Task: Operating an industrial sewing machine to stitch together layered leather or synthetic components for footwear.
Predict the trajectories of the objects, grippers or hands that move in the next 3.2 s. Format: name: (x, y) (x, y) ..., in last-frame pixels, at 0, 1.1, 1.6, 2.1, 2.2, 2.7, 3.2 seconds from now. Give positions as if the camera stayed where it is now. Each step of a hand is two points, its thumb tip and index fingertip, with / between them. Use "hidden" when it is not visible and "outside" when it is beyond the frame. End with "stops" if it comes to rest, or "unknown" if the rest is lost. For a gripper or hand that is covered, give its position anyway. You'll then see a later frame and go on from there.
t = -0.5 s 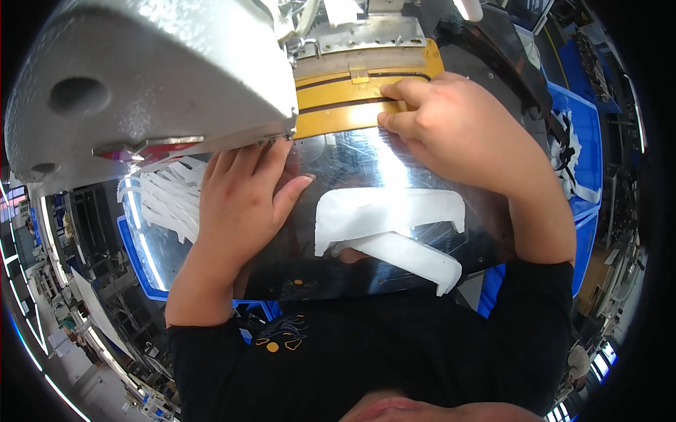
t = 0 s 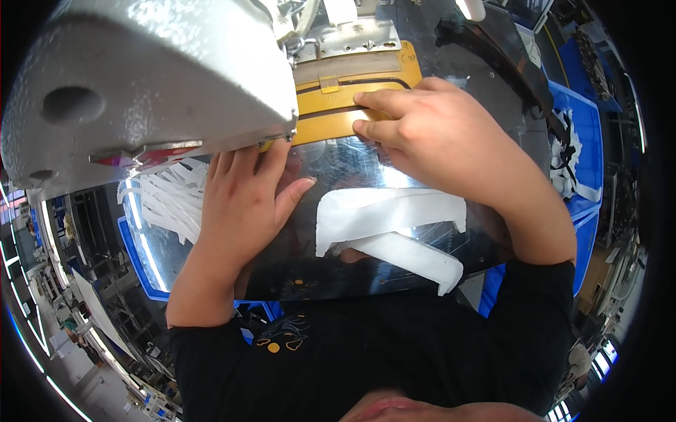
yellow stitching template: (333, 100) (313, 104) (304, 101) (300, 100) (299, 101) (301, 108) (303, 132)
left hand: (305, 183)/(287, 131) (306, 185)/(289, 129) (307, 184)/(281, 122) (305, 181)/(275, 120) (304, 182)/(276, 121) (307, 194)/(278, 125) (313, 216)/(281, 147)
right hand: (392, 142)/(371, 126) (365, 155)/(330, 136) (350, 155)/(321, 134) (352, 159)/(320, 131) (349, 157)/(320, 131) (355, 163)/(320, 133) (354, 161)/(327, 141)

